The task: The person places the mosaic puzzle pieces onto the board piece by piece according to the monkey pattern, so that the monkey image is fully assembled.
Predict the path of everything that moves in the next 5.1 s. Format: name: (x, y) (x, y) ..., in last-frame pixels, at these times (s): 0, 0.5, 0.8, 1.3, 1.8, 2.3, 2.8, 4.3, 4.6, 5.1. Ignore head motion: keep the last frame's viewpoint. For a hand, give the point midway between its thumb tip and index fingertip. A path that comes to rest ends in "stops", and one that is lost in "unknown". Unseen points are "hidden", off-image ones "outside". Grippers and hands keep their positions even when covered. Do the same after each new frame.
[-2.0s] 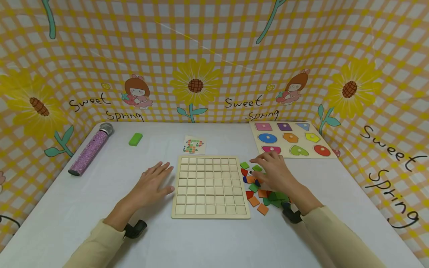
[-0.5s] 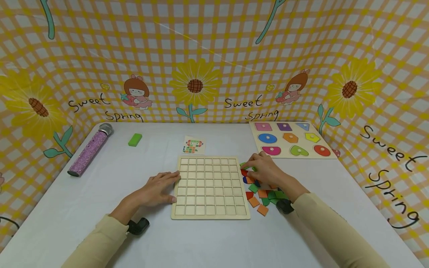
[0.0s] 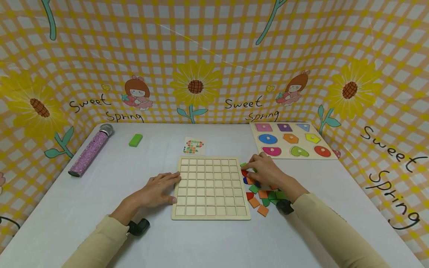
red quarter-circle tile: (245, 173) (247, 173) (247, 173) (247, 173) (247, 172) (239, 166) (211, 165) (193, 169) stops
right hand: (255, 171) (257, 172) (257, 171) (258, 172) (258, 172) (249, 167) (223, 165) (206, 168) (209, 166) (235, 162)

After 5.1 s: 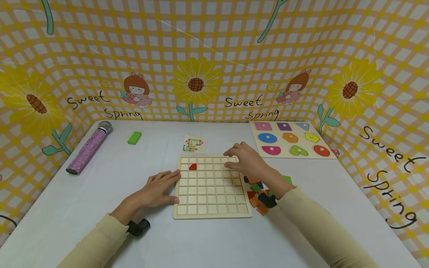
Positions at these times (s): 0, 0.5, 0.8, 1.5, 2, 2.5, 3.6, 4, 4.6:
light green square tile: (265, 176) (265, 176) (265, 176) (266, 177) (266, 176) (252, 169) (204, 166) stops
right hand: (235, 161) (266, 167) (274, 173) (276, 177) (277, 176) (263, 169) (216, 165) stops

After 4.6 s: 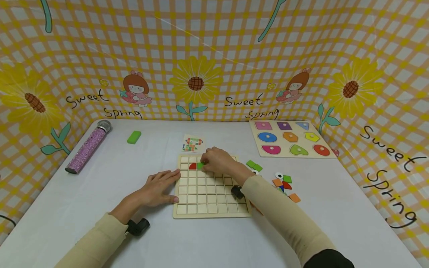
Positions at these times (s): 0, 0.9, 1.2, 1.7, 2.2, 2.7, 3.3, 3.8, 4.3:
light green square tile: (257, 167) (257, 167) (257, 167) (258, 168) (259, 169) (260, 171) (260, 170) (243, 164) (219, 163)
right hand: (213, 166) (252, 158) (264, 162) (268, 167) (270, 169) (271, 170) (272, 169) (256, 165) (233, 163)

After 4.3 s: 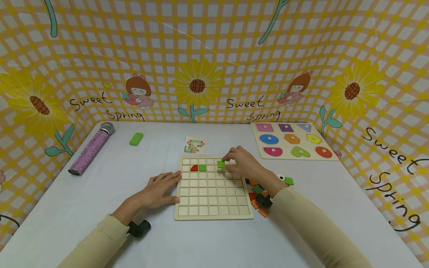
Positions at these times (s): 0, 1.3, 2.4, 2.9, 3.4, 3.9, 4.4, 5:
light green square tile: (221, 165) (210, 167) stops
light green square tile: (252, 166) (252, 166) hidden (252, 166) (254, 167) (255, 167) (249, 162) (232, 163)
right hand: (234, 165) (223, 168) (256, 160) (262, 163) (265, 167) (267, 167) (263, 162) (245, 164)

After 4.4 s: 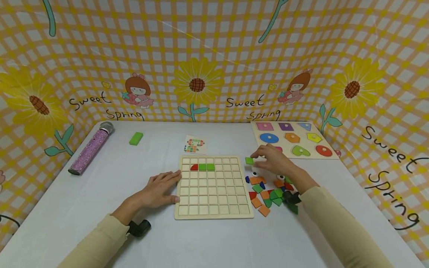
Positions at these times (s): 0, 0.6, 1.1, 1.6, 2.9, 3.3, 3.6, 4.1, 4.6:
light green square tile: (249, 161) (232, 163) (222, 165) (219, 167) stops
right hand: (262, 162) (245, 163) (235, 165) (233, 166) (271, 168) (292, 181) (300, 187) (301, 189) (298, 187)

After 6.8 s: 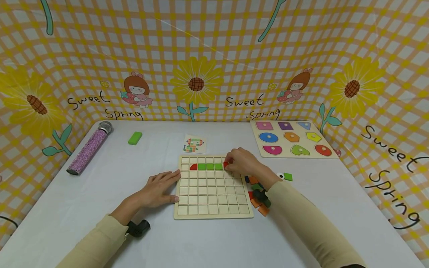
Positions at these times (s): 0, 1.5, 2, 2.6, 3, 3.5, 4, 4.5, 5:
small dark blue tile: (262, 185) (262, 185) (262, 185) (262, 185) (261, 185) (261, 185) (261, 185) (259, 181) (226, 173)
right hand: (237, 166) (243, 161) (260, 164) (272, 181) (272, 183) (272, 183) (272, 184) (269, 181) (238, 173)

